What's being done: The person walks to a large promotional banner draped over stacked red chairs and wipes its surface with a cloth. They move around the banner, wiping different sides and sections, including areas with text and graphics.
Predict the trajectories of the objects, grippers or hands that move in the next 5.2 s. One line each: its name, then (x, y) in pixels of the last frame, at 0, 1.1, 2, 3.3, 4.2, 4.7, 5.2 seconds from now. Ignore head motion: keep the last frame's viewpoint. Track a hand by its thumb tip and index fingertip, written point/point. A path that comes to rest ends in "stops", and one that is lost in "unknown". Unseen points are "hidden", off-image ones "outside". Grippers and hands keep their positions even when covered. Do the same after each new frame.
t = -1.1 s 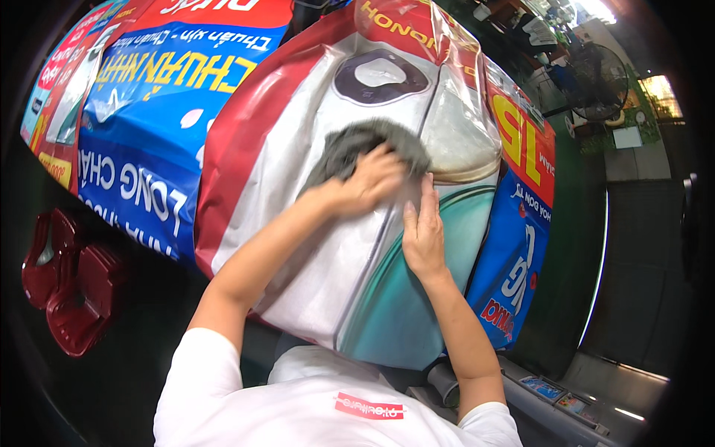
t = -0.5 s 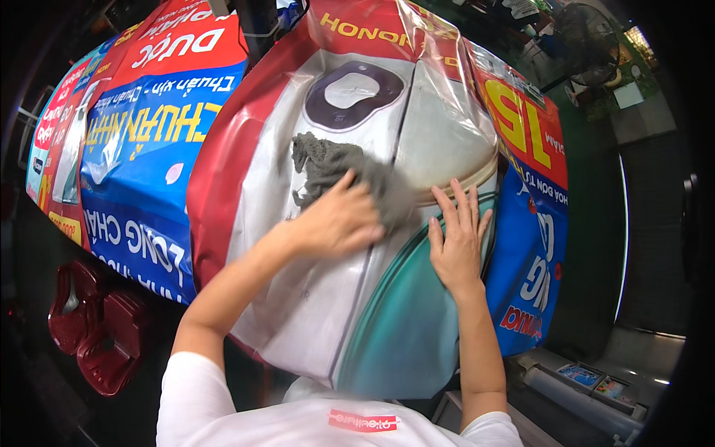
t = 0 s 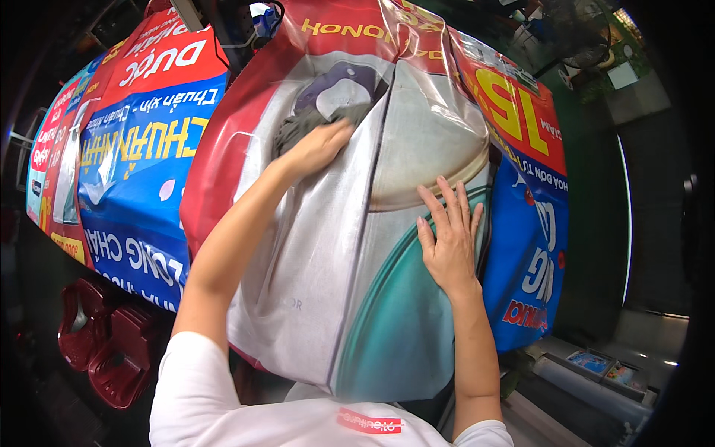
dark gray wiping cloth: (313, 126) (449, 154) (502, 277) (422, 74) (380, 143) (418, 301) (482, 140)
left hand: (348, 132)/(349, 132) (470, 177)/(469, 166) (497, 297)/(537, 262) (362, 301)/(347, 258) (349, 287)/(340, 247) (346, 280)/(339, 242) (343, 284)/(334, 244)
right hand: (422, 219)/(422, 188) (476, 199)/(479, 182) (475, 257)/(486, 217) (403, 86)/(405, 78) (397, 136)/(383, 112) (431, 309)/(414, 296) (478, 143)/(489, 128)

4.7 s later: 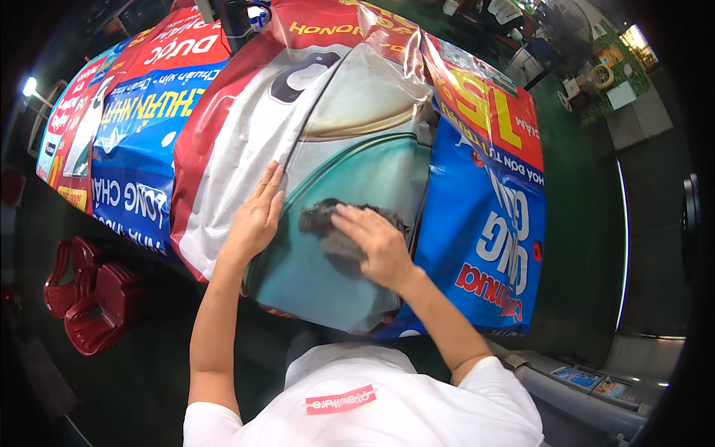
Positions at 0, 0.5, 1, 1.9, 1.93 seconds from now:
dark gray wiping cloth: (346, 229) (425, 107) (403, 264) (315, 279) (313, 296)
left hand: (280, 195)/(280, 166) (277, 198)/(275, 165) (267, 185)/(265, 160) (275, 307)/(254, 294) (277, 306)/(255, 294)
right hand: (361, 242)/(341, 221) (421, 110)/(430, 97) (424, 262)/(403, 236) (329, 264)/(314, 245) (330, 282)/(314, 267)

